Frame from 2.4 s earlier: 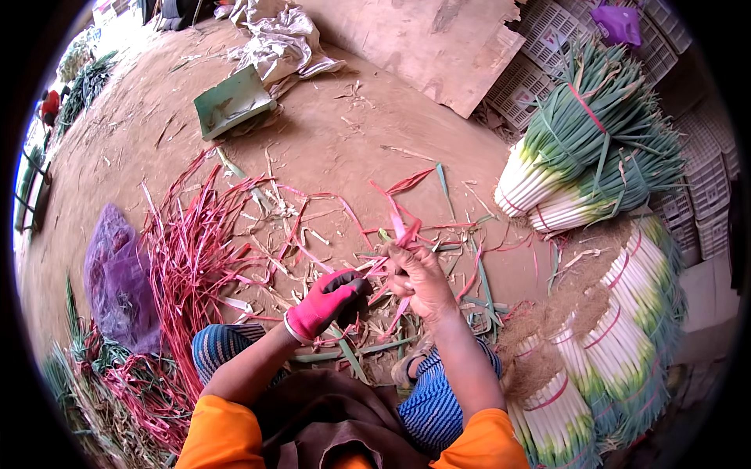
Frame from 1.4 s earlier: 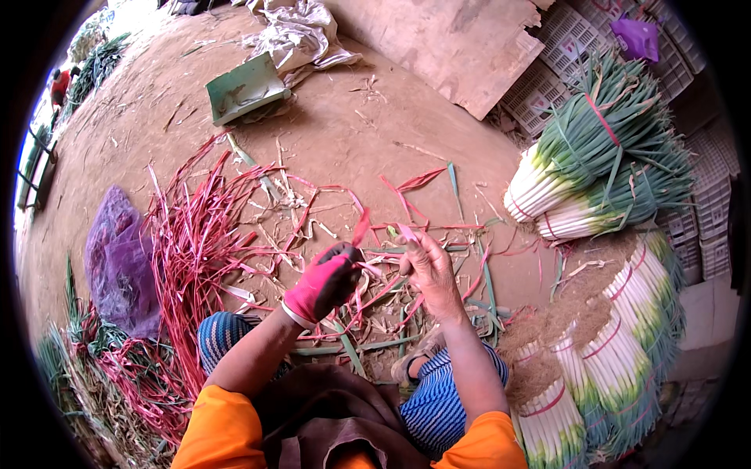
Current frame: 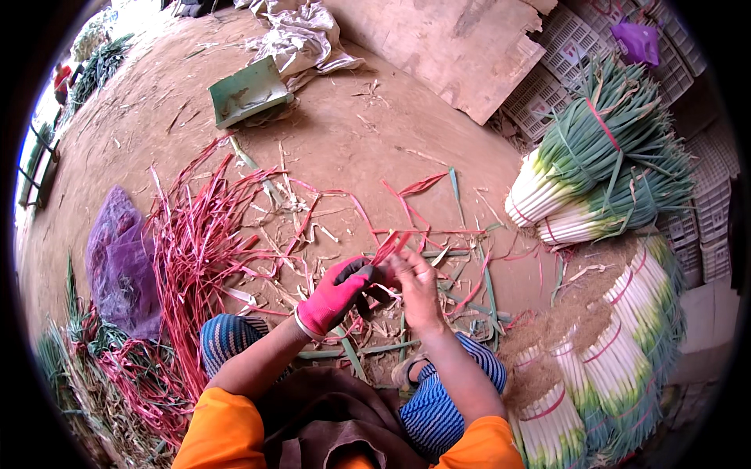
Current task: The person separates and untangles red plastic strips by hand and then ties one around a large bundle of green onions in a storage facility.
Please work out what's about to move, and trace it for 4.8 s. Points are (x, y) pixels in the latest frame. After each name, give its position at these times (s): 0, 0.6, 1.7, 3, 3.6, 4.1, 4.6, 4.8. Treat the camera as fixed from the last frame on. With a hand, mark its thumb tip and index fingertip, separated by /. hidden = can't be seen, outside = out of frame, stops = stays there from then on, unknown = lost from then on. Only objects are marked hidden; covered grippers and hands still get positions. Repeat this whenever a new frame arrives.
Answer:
red plastic strip: (387, 250) (378, 255) (373, 278) (391, 288) (386, 290) (382, 298) (374, 279) (375, 270)
left hand: (369, 269)/(381, 272) (368, 272)/(378, 278) (365, 269)/(377, 275) (380, 298)/(386, 293) (374, 285)/(390, 275) (374, 294)/(379, 301) (375, 285)/(375, 294) (374, 277)/(374, 287)
right hand: (395, 256)/(386, 261) (392, 264)/(396, 257) (382, 281)/(376, 260) (395, 260)/(390, 258) (396, 272)/(388, 266) (388, 275)/(391, 266) (389, 297)/(374, 276) (389, 297)/(381, 266)

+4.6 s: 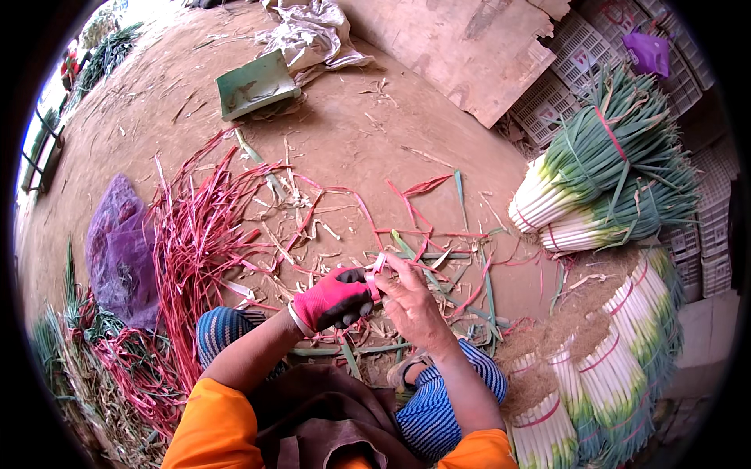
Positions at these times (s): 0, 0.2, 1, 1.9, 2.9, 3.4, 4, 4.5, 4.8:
red plastic strip: (374, 279) (376, 271) (383, 286) (383, 284) (415, 289) (378, 274) (448, 294) (501, 308) (490, 264)
left hand: (375, 286)/(375, 295) (374, 277)/(374, 287) (378, 298)/(379, 297) (377, 287)/(383, 291) (372, 283)/(378, 277) (251, 252)/(257, 245) (192, 315)/(202, 304) (180, 285)/(184, 276) (255, 232)/(261, 225)
right hand: (389, 298)/(375, 276) (389, 298)/(383, 267) (388, 294)/(378, 277) (397, 283)/(392, 288) (492, 251)/(492, 271) (533, 259)/(527, 275) (503, 348)/(498, 363) (510, 328)/(503, 325) (500, 293)/(492, 288)

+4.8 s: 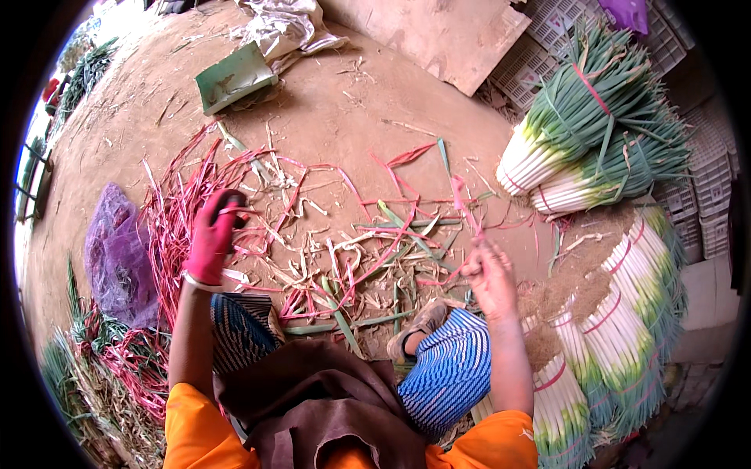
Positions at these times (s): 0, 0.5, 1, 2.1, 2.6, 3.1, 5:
red plastic strip: (467, 213) (372, 237) (340, 237) (392, 257) (365, 224) (379, 240) (367, 228)
left hand: (233, 206)/(240, 200) (375, 263)/(381, 270) (369, 268)/(373, 279) (365, 288)/(370, 289) (355, 257)/(364, 266) (360, 273)/(364, 268) (330, 222)/(346, 242)
right hand: (484, 246)/(475, 242) (379, 260)/(372, 254) (397, 235)/(390, 233) (456, 208)/(441, 219) (439, 215)/(425, 208) (361, 249)/(353, 255) (392, 241)/(384, 239)

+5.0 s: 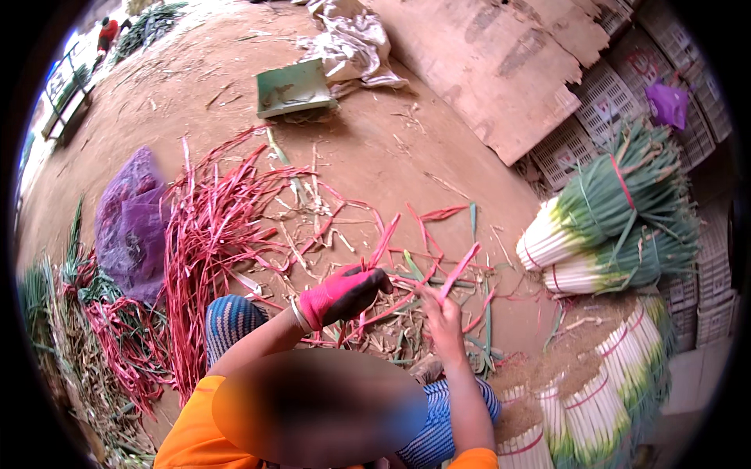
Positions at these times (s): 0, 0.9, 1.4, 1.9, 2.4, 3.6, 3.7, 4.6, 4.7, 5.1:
red plastic strip: (408, 281) (423, 291) (413, 296) (388, 281) (401, 277) (399, 286) (394, 288) (400, 302) (399, 304) (381, 307)
left hand: (382, 270)/(390, 290) (391, 295)/(398, 315) (378, 282)/(386, 291) (375, 269)/(389, 280) (379, 270)/(389, 276) (397, 302)/(402, 306) (397, 304)/(402, 302) (389, 323)/(397, 314) (390, 325)/(397, 316) (395, 314)/(396, 304)
right hand: (425, 297)/(417, 293) (419, 286)/(415, 306) (430, 286)/(422, 291) (393, 310)/(390, 295) (417, 292)/(411, 295) (410, 295)/(410, 289) (408, 298)/(409, 285) (406, 300)/(406, 290) (401, 299)/(402, 291) (386, 309)/(383, 304)

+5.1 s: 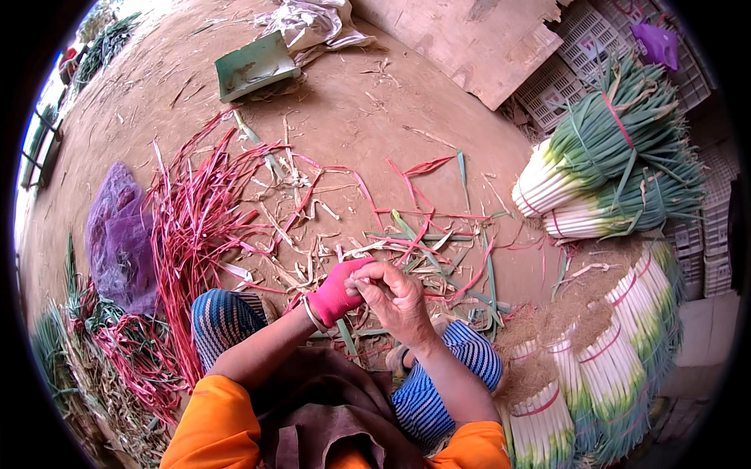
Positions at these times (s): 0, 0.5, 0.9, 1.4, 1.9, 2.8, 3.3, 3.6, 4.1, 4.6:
red plastic strip: (361, 281) (391, 264) (390, 278) (386, 295) (377, 270) (374, 267) (373, 275) (379, 283) (377, 290) (383, 293)
left hand: (380, 286)/(381, 274) (367, 258)/(378, 255) (382, 284)/(394, 247) (374, 292)/(384, 298) (379, 278)/(386, 275) (380, 273)/(384, 272) (378, 279)/(381, 287) (373, 288)/(376, 292) (377, 293)/(378, 298) (380, 301)/(381, 304)
right hand: (362, 284)/(359, 279) (399, 269)/(389, 266) (399, 273)/(392, 270) (390, 276)/(390, 267) (379, 283)/(389, 278) (376, 291)/(384, 263) (388, 290)/(373, 271) (390, 291)/(372, 272) (386, 300)/(371, 288) (385, 296)/(381, 291)

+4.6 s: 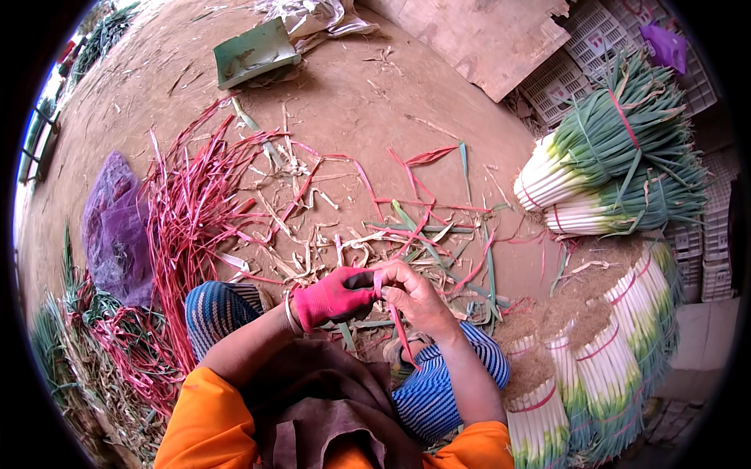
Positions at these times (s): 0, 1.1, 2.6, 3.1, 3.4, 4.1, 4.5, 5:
red plastic strip: (381, 287) (388, 279) (431, 279) (447, 296) (391, 288) (360, 292) (352, 309) (359, 309)
left hand: (379, 296)/(380, 299) (375, 284)/(382, 281) (374, 296)/(383, 302) (363, 322)/(364, 325) (265, 251)/(262, 240) (240, 265)/(248, 264) (233, 270)/(239, 269) (209, 279)/(216, 269)
right hand: (383, 291)/(380, 285) (403, 271)/(397, 270) (513, 244)/(505, 269) (548, 259)/(539, 280) (505, 300)/(497, 317) (464, 322)/(471, 327) (461, 348)/(457, 339) (485, 328)/(479, 340)

